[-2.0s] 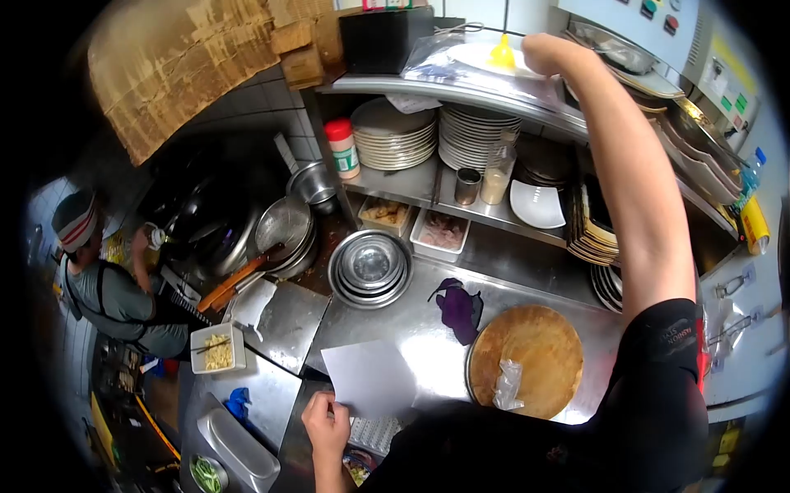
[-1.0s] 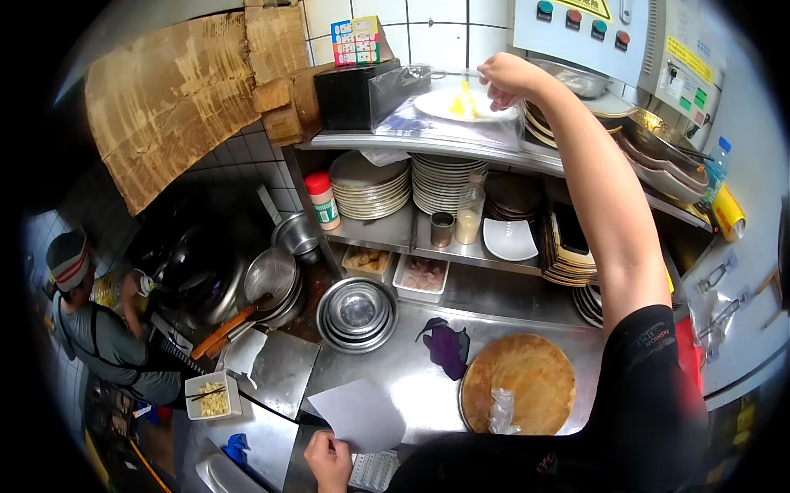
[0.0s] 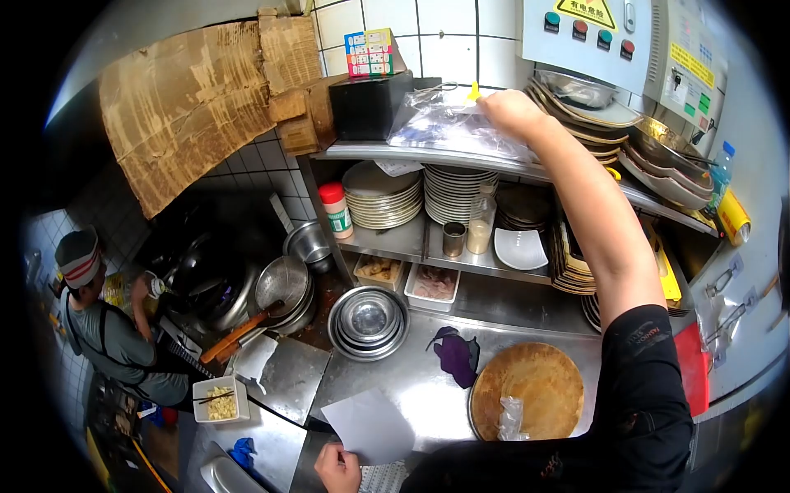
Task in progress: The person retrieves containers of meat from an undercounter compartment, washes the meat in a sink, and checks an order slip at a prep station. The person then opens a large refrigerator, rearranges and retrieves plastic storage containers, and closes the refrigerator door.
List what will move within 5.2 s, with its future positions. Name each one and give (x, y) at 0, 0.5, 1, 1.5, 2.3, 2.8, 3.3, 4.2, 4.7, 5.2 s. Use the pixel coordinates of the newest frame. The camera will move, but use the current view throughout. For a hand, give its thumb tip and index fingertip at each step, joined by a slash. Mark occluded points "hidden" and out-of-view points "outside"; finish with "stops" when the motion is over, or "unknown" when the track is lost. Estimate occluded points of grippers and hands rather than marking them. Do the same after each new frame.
white paper sheet with blue flower print: (368, 426) (371, 431) (383, 438) (400, 447) (370, 310) (396, 323) (449, 333) hidden hidden hidden
round white plate with yellow funnel: (469, 99) (463, 49) (444, 94) (472, 152) hidden hidden (482, 136) hidden hidden hidden
crumpled clear plastic wrap: (511, 419) (511, 419) (511, 419) (511, 419) (511, 419) (505, 412) (522, 417) (553, 486) outside hidden
left hand: (348, 453)/(345, 452) (352, 450)/(350, 449) (362, 452)/(360, 452) (375, 465)/(371, 455) (353, 346)/(354, 339) (369, 359)/(373, 339) (517, 426)/(523, 409) (546, 475)/(552, 471) outside unknown
right hand: (491, 112)/(492, 111) (504, 55)/(500, 53) (517, 110)/(510, 105) (497, 193)/(485, 156) (563, 444)/(566, 428) (508, 428)/(507, 416) (516, 417)/(519, 408) (555, 489)/(557, 488) outside unknown

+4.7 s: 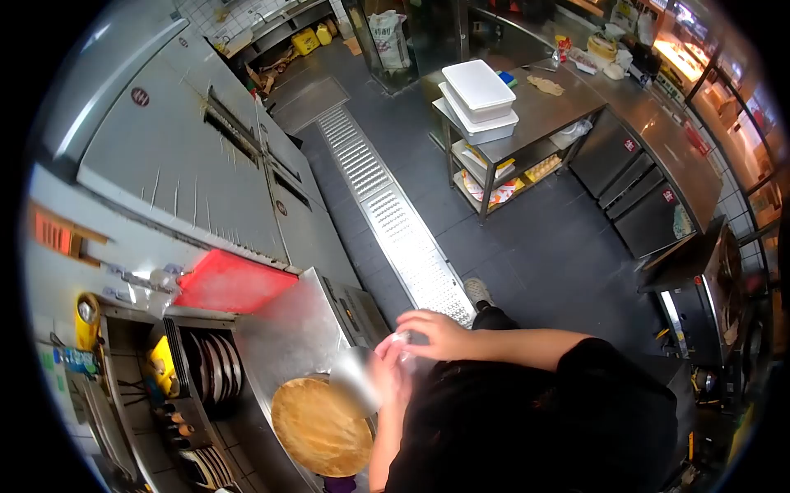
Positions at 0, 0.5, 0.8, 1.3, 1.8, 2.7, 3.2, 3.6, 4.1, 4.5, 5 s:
crumpled clear plastic wrap: (401, 344) (426, 189) (379, 152) (327, 86) (318, 46) (287, 20) (283, 13) (262, 9) hidden hidden hidden
left hand: (397, 343)/(394, 335) (422, 193)/(425, 189) (376, 159)/(376, 158) (323, 89)/(326, 87) (314, 48)/(317, 49) (286, 20)/(287, 19) (282, 14)/(281, 12) (262, 11)/(262, 9) (258, 43)/(257, 44) (284, 65)/(284, 68) (321, 32)/(324, 33)
right hand: (409, 352)/(400, 333) (433, 186)/(430, 183) (388, 149)/(384, 145) (328, 85)/(327, 80) (319, 45)/(318, 43) (289, 20)/(289, 19) (284, 13)/(283, 14) (300, 24)/(301, 24) (332, 36)/(333, 37) (316, 28)/(316, 28) (255, 61)/(254, 63)

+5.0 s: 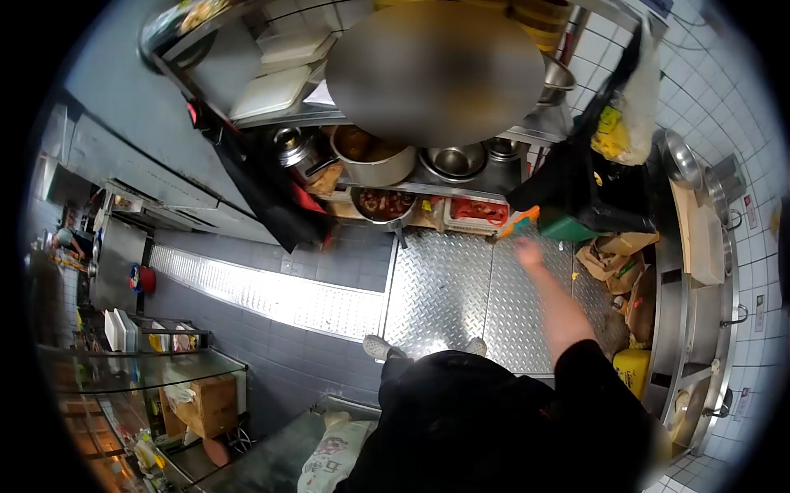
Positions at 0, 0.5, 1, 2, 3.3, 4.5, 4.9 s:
left hand: (379, 431)/(375, 431) (257, 393)/(256, 392) (247, 383)/(251, 385) (112, 334)/(116, 335) (112, 343)/(113, 344) (104, 321)/(103, 319) (103, 321)/(102, 314)
right hand: (517, 249)/(517, 245) (334, 302)/(335, 296) (331, 251)/(336, 251) (148, 248)/(151, 246) (105, 311)/(106, 309) (117, 289)/(121, 292) (138, 198)/(146, 198)

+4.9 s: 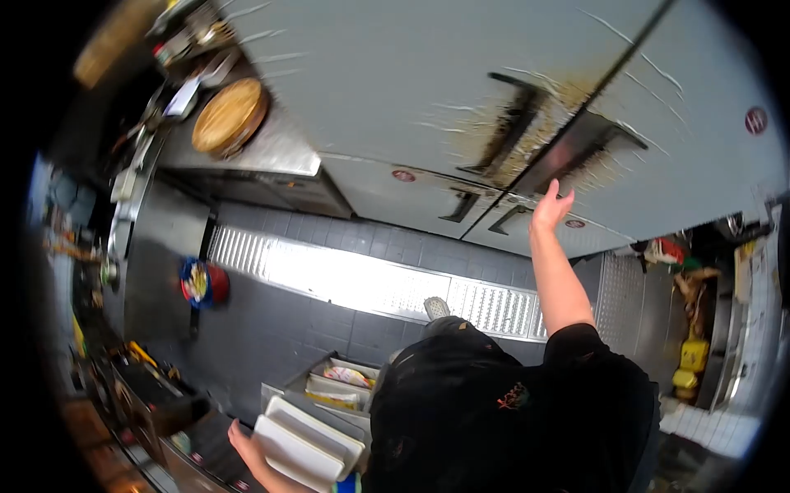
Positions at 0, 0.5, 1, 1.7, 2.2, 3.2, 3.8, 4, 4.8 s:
gray refrigerator door: (679, 136) (657, 153) (695, 318) (662, 330) (648, 342) (678, 301) stops
left hand: (249, 436)/(237, 420) (334, 308)/(328, 284) (432, 252)/(448, 235) (586, 165)/(581, 158) (579, 145)/(578, 144) (571, 154)/(570, 154) (563, 155)/(566, 153) (565, 154)/(568, 153) (451, 302)/(449, 302)
right hand: (550, 180)/(557, 186) (560, 181)/(562, 192) (562, 344)/(561, 333) (581, 395)/(579, 387) (569, 396)/(568, 388) (624, 185)/(614, 181) (623, 181)/(614, 181) (627, 184)/(615, 179) (639, 185)/(636, 191)

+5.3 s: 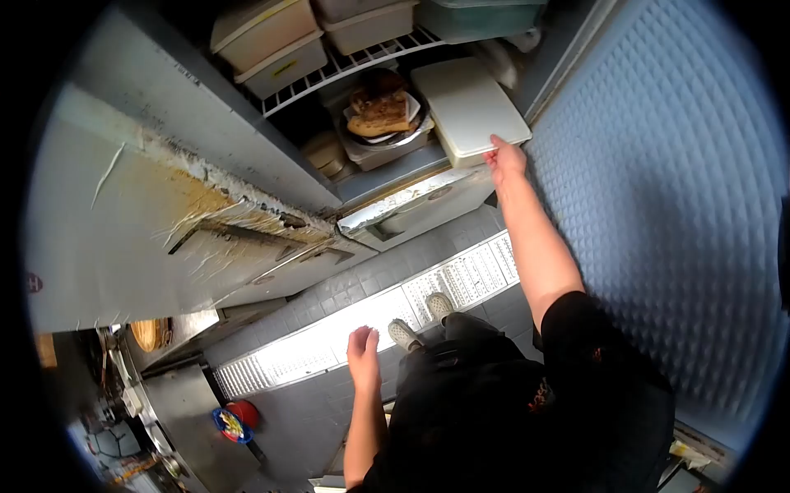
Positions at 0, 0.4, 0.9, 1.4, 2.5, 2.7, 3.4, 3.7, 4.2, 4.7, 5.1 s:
white lidded plastic container: hidden hidden hidden outside outside outside outside outside outside outside (331, 446)
white lidded plastic container: hidden hidden hidden outside outside outside outside outside (340, 492) (331, 471) (336, 417)
cream lidded plastic container: (470, 107) (487, 146) (481, 229) (364, 320) (183, 345) (181, 324) stops
left hand: (375, 333)/(369, 327) (462, 179)/(430, 179) (455, 263)/(447, 237) (363, 362)/(353, 338) (244, 412)/(244, 408) (291, 427)/(291, 423) outside outside outside outside (318, 461)/(324, 447)
right hand: (492, 134)/(494, 136) (503, 186)/(504, 186) (527, 285)/(504, 293) (424, 345)/(418, 313) (199, 339)/(203, 334) (194, 318)/(202, 314) (324, 473)/(331, 470) outside/(338, 481) outside/(337, 486) (328, 487)/(329, 461) (332, 434)/(344, 405)

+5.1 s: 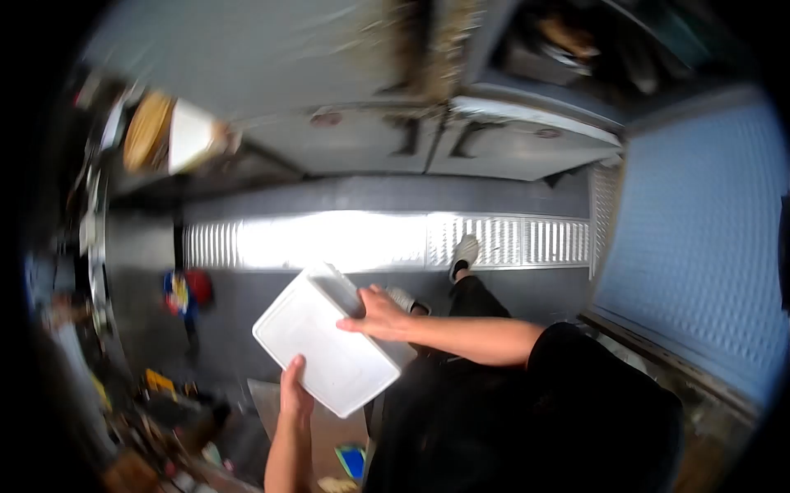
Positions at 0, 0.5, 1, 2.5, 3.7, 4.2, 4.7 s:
white lidded plastic container: (326, 344) (551, 197) (641, 142) (636, 67) hidden hidden hidden
white lidded plastic container: (346, 307) (566, 178) (603, 206) (623, 101) hidden hidden hidden
left hand: (299, 359)/(308, 343) (523, 185)/(503, 190) (639, 115)/(609, 122) (603, 91)/(602, 99) (231, 172)/(234, 177) (187, 151)/(191, 156) (187, 169)/(194, 163)
right hand: (341, 326)/(362, 295) (591, 184)/(579, 187) (673, 145)/(649, 150) (668, 115)/(667, 121) (630, 64)/(623, 61) (629, 86)/(623, 92) (619, 79)/(611, 81)

